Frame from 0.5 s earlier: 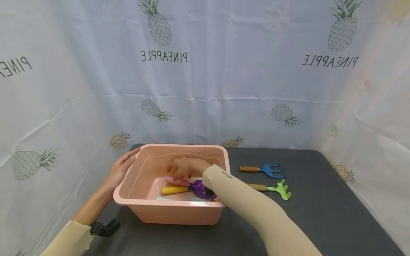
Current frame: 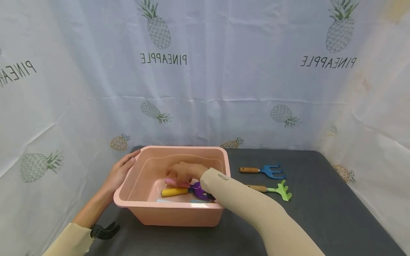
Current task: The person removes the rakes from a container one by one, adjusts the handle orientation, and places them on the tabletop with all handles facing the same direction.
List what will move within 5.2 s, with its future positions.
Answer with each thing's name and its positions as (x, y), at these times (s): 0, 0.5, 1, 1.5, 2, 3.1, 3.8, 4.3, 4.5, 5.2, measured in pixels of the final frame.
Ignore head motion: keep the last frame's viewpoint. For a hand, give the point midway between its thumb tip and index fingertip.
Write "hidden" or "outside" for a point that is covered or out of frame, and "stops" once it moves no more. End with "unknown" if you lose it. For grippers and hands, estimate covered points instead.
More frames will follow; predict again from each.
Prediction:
purple rake with pink handle: (191, 187) (191, 187) (191, 187) (190, 182) (190, 180) (187, 177) (188, 172) (189, 162) (193, 159) (213, 154)
right hand: (169, 183) (169, 184) (168, 187) (170, 185) (170, 178) (163, 175) (161, 171) (162, 159) (163, 155) (183, 148)

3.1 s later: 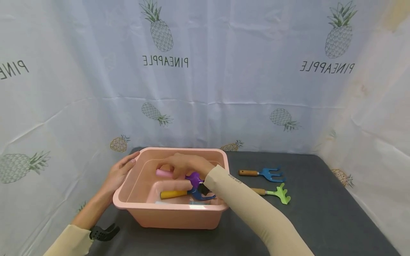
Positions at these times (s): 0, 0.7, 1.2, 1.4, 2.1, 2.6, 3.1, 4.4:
purple rake with pink handle: (187, 178) (188, 173) (190, 163) (193, 160) (213, 156) (235, 157) (261, 167) (286, 207)
right hand: (163, 175) (161, 172) (162, 160) (164, 156) (184, 150) (203, 151) (230, 159) (258, 199)

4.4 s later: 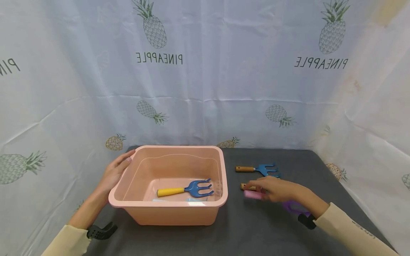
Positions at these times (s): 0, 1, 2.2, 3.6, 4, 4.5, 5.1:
purple rake with pink handle: (281, 202) (276, 211) (276, 211) (273, 207) stops
right hand: (253, 195) (252, 210) (252, 211) (249, 186) (243, 176) (220, 162) (185, 154)

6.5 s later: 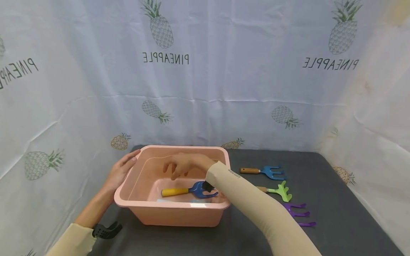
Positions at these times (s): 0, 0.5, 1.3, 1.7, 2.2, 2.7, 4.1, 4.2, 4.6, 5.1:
blue rake with yellow handle: (190, 191) (190, 191) (190, 191) (190, 191) (190, 191) (190, 190) (186, 182) (186, 181) stops
right hand: (166, 179) (165, 179) (168, 188) (170, 192) (172, 195) (173, 194) (166, 181) (165, 180) (163, 178) (162, 177)

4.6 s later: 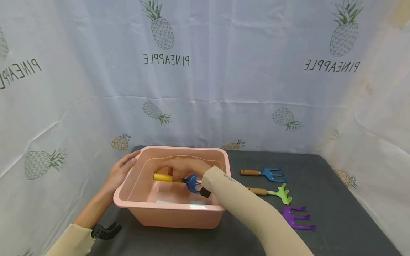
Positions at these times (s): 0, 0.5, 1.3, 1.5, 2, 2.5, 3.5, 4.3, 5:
blue rake with yellow handle: (184, 181) (184, 179) (183, 177) (182, 176) (183, 168) (188, 158) (240, 150) (287, 163) (313, 177)
right hand: (162, 179) (162, 177) (159, 176) (157, 174) (156, 165) (162, 153) (211, 148) (264, 157) (291, 172)

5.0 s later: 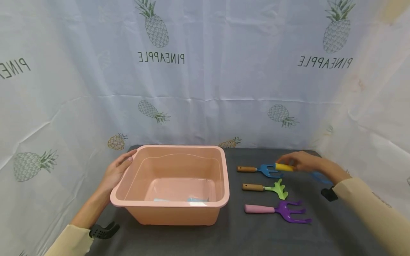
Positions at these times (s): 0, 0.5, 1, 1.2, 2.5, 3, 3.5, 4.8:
blue rake with yellow handle: (308, 173) (313, 180) (314, 184) (314, 184) (307, 183) stops
right hand: (286, 168) (296, 176) (298, 182) (298, 182) (296, 183) (297, 175) (281, 153) (209, 147)

